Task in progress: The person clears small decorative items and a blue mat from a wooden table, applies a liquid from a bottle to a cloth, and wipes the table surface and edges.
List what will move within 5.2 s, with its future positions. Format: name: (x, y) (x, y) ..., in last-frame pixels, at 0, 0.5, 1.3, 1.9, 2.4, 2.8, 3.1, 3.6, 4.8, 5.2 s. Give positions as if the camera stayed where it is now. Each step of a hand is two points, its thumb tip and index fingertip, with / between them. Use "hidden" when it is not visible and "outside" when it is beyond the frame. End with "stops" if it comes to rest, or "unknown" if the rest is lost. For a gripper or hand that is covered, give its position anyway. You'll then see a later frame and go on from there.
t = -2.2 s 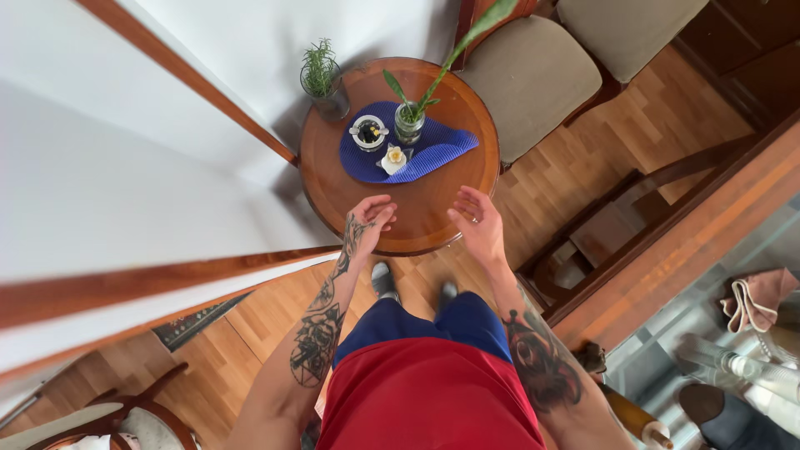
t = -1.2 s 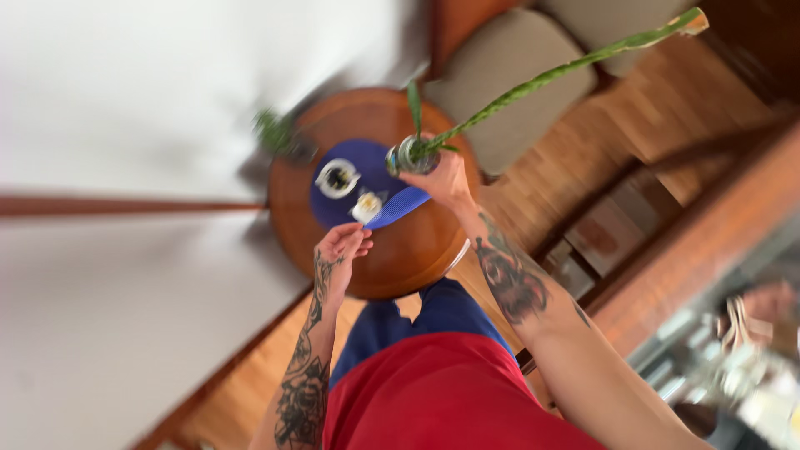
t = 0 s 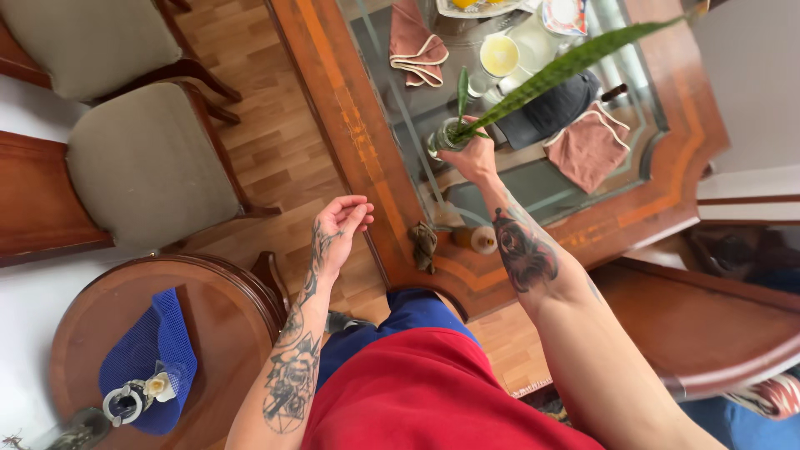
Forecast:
glass jar with long snake plant leaf: (450, 138) (470, 138) (507, 288) stops
white flower-shaped candle holder: (159, 386) (159, 386) (159, 386) (159, 386) (220, 427) (226, 423) (213, 431) (196, 443) (310, 250) (400, 157)
left hand: (359, 207)/(362, 200) (361, 206)/(363, 202) (286, 268)/(289, 258) (235, 428)/(227, 426) (239, 414)/(228, 417) (243, 416)/(230, 419) (231, 426)/(219, 418) (214, 437)/(206, 429) (317, 248)/(309, 232) (396, 165)/(392, 151)
right hand: (438, 153)/(461, 119) (458, 149)/(482, 121) (308, 253)/(314, 213) (236, 442)/(225, 416) (246, 439)/(238, 416) (242, 443)/(238, 419) (243, 441)/(239, 418) (249, 438)/(248, 419) (328, 246)/(328, 229) (414, 160)/(414, 151)

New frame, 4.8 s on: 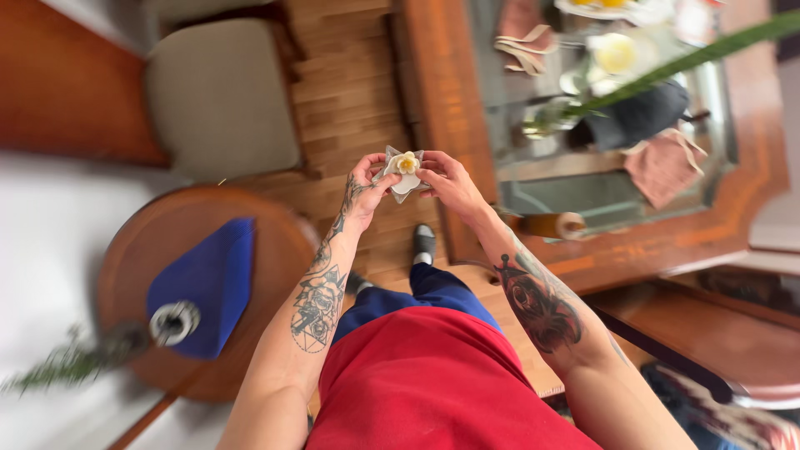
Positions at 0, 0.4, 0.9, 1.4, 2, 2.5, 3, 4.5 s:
white flower-shaped candle holder: (404, 170) (519, 80) (540, 87) (443, 203) stops
round white ashtray: (172, 324) (172, 324) (172, 324) (172, 324) (172, 324) (162, 239) (174, 204) (533, 100)
left hand: (398, 176)/(389, 158) (483, 111)/(480, 97) (508, 114)/(506, 100) (407, 100)/(396, 83) (204, 242)/(196, 244) (207, 234)/(157, 232) (225, 212)/(177, 192) (447, 94)/(443, 56)
right hand: (420, 171)/(417, 156) (512, 106)/(509, 98) (530, 116)/(529, 107) (443, 109)/(443, 98) (243, 207)/(239, 198) (258, 206)/(258, 197) (288, 200)/(288, 190) (531, 118)/(536, 117)

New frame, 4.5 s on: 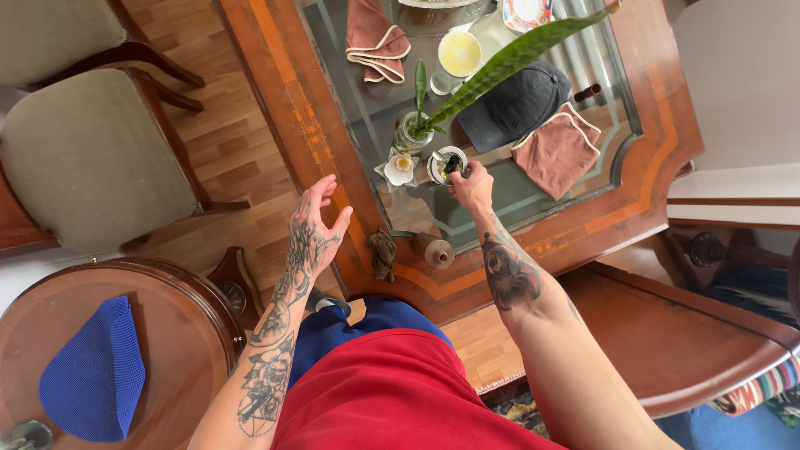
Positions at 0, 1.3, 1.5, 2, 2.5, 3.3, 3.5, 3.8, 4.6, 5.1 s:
round white ashtray: (448, 165) (433, 173) stops
glass vase with rosemary sprigs: outside outside outside outside outside (162, 439) (322, 399) (500, 266) outside outside
left hand: (349, 209)/(331, 177) (170, 374)/(174, 362) (155, 412)/(140, 412) (106, 414)/outside (120, 405)/(62, 427) (317, 320)/(255, 268) (356, 279)/(314, 231) (379, 245)/(352, 205) (364, 252)/(346, 224) (232, 362)/(215, 352)
right hand: (456, 172)/(462, 166) (201, 340)/(186, 319) (172, 387)/(158, 363) (137, 415)/(132, 387) (212, 376)/(214, 353) (321, 293)/(314, 256) (432, 241)/(421, 213) (498, 205)/(498, 184) (516, 213)/(537, 189) (256, 339)/(233, 321)

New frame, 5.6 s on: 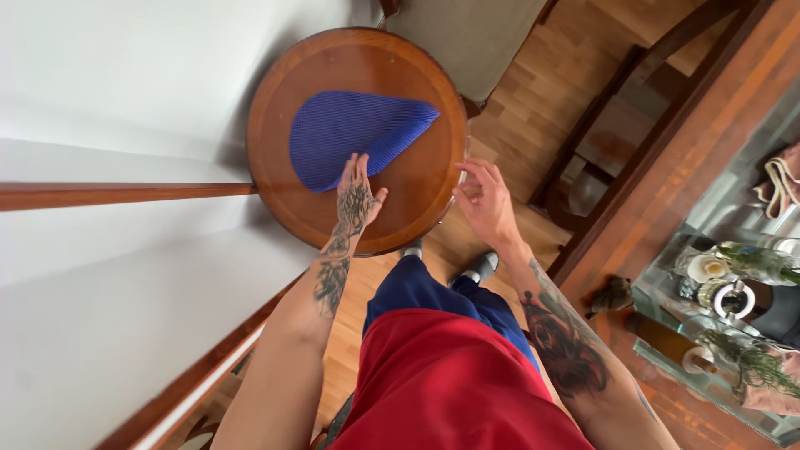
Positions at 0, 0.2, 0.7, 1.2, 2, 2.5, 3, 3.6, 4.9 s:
blue woven mat: (354, 138) (344, 142) (438, 117) (509, 88) (753, 66) outside outside stops
dark olive rag: (611, 295) (611, 295) (611, 295) (611, 295) (611, 295) (611, 295) (611, 295) (776, 247) (422, 90)
bottle of brown furniture polish: (671, 344) (671, 344) (671, 344) (671, 344) (671, 344) (671, 344) (671, 344) (671, 344) (505, 33)
left hand: (383, 187)/(362, 156) (363, 182)/(351, 160) (451, 135)/(461, 124) (476, 89)/(480, 78) outside outside (721, 200)/(728, 194) (754, 242)/(747, 239) (414, 76)/(425, 75)
right hand: (458, 193)/(458, 169) (470, 206)/(473, 183) (483, 191)/(514, 139) (544, 108)/(547, 90) (766, 105)/(778, 84) outside (705, 288)/(731, 284) (763, 262)/(775, 250) (479, 107)/(506, 73)

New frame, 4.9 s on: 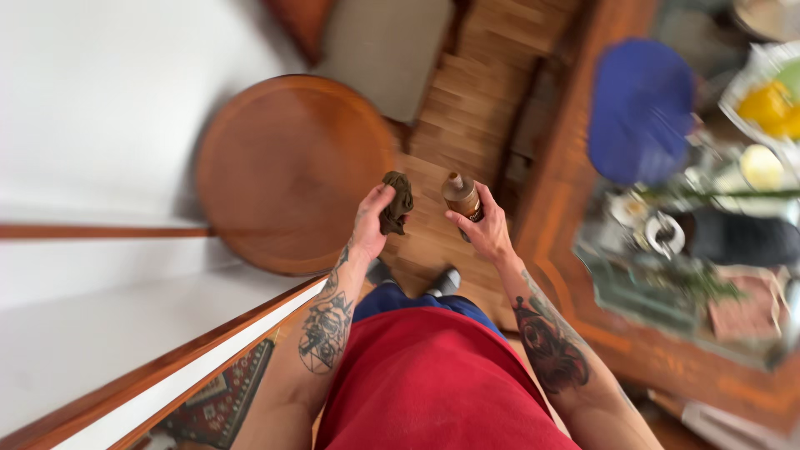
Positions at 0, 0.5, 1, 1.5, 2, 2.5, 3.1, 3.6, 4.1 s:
dark olive rag: (396, 202) (345, 223) (350, 228) (347, 183) (327, 140) (315, 114) (312, 108) stops
bottle of brown furniture polish: (462, 198) (396, 191) (403, 161) (379, 152) (347, 111) (333, 75) (330, 59) stops
left hand: (389, 189)/(399, 185) (341, 222)/(336, 214) (346, 230)/(340, 225) (330, 186)/(335, 175) (312, 138)/(318, 129) (301, 120)/(303, 109) (300, 114)/(301, 103) stops
right hand: (447, 215)/(467, 185) (388, 213)/(398, 179) (404, 178)/(400, 148) (382, 170)/(370, 138) (353, 128)/(336, 92) (340, 98)/(310, 67) (333, 83)/(303, 57) stops

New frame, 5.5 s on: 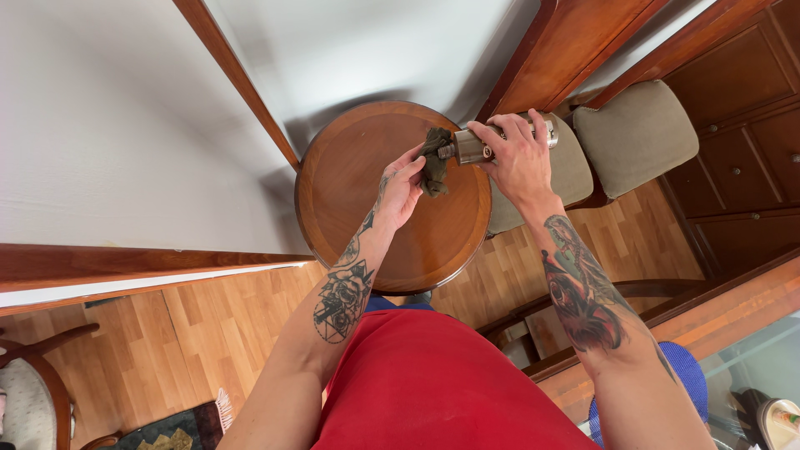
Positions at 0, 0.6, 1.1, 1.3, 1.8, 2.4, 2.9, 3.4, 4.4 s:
dark olive rag: (435, 161) (434, 164) (431, 167) (431, 168) (430, 180) (437, 211) (524, 265) (564, 321) (437, 205)
bottle of brown furniture polish: (494, 143) (493, 146) (497, 152) (495, 152) (493, 173) (510, 254) (580, 341) (636, 418) hidden
left hand: (420, 158)/(429, 143) (420, 160)/(429, 146) (419, 165)/(427, 149) (418, 165)/(427, 150) (412, 172)/(426, 163) (420, 199)/(438, 194) (514, 249)/(531, 246) (553, 308)/(573, 300) (433, 203)/(439, 196)
right hand: (480, 163)/(471, 124) (480, 165)/(472, 127) (480, 172)/(475, 133) (481, 172)/(474, 133) (474, 191)/(484, 151) (481, 253)/(520, 243) (561, 327)/(591, 334) (618, 399)/(678, 425) (492, 224)/(489, 210)

